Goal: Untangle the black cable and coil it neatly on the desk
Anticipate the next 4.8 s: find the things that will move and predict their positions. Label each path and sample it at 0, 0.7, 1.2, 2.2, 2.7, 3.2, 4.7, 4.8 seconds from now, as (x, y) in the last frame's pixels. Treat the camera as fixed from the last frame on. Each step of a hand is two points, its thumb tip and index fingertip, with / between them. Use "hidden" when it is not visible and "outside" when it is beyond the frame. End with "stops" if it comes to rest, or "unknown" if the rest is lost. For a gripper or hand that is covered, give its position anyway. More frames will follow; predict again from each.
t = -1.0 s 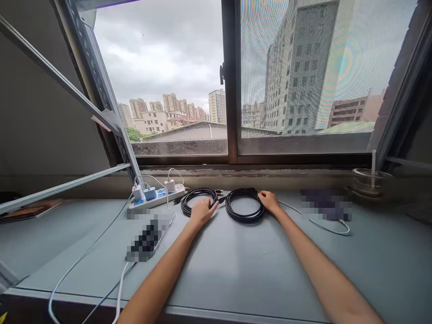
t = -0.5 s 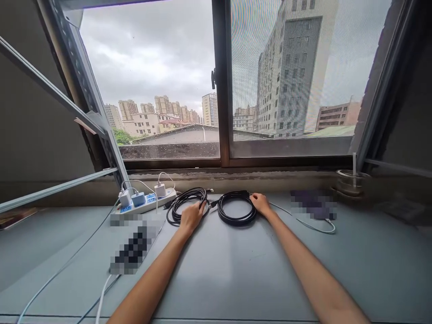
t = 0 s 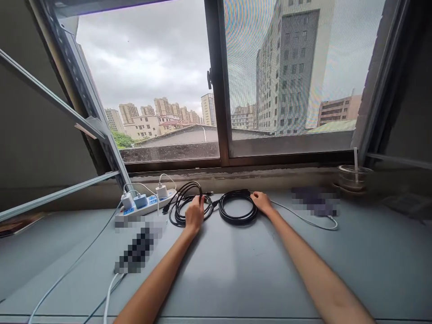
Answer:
black HDMI cable: (186, 200) (185, 179) (221, 197) (242, 221) (242, 221) (225, 181) (255, 147) (253, 147)
left hand: (203, 198)/(203, 202) (204, 195)/(205, 195) (243, 223)/(245, 223) (257, 245)/(241, 246) (253, 235)/(238, 242) (215, 167)/(209, 188) (192, 129)/(211, 133) (196, 129)/(217, 138)

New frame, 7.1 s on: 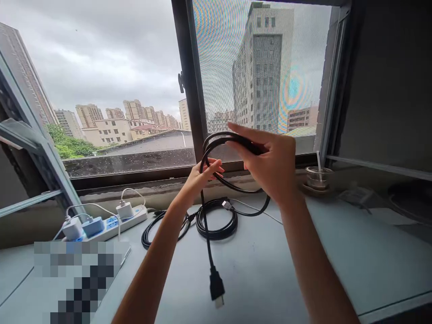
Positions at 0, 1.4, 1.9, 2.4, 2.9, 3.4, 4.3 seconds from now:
black HDMI cable: (233, 171) (220, 161) (213, 168) (216, 171) (217, 171) (206, 164) (211, 161)
right hand: (227, 144)/(223, 127) (223, 153)/(213, 133) (226, 153)/(229, 133) (233, 155)/(227, 157) (228, 157)/(232, 149) (213, 157)/(238, 177) (222, 155)/(228, 177)

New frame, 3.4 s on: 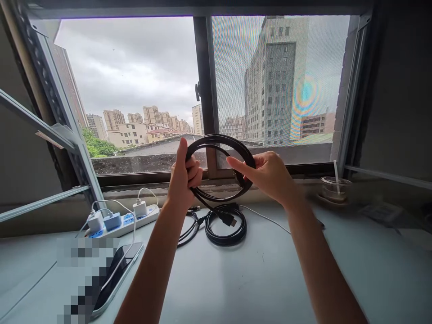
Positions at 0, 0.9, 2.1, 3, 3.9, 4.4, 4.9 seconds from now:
black HDMI cable: (220, 167) (225, 165) (237, 189) (236, 187) (234, 175) (228, 213) (230, 222)
left hand: (186, 136)/(181, 172) (192, 139)/(186, 176) (227, 155)/(207, 180) (217, 154)/(213, 174) (220, 167)/(217, 178) (216, 204)/(214, 203) (219, 222)/(215, 220)
right hand: (228, 162)/(250, 182) (236, 160)/(240, 182) (237, 159)/(230, 157) (236, 163)/(227, 151) (248, 154)/(242, 149) (238, 207)/(232, 199) (233, 217)/(233, 210)

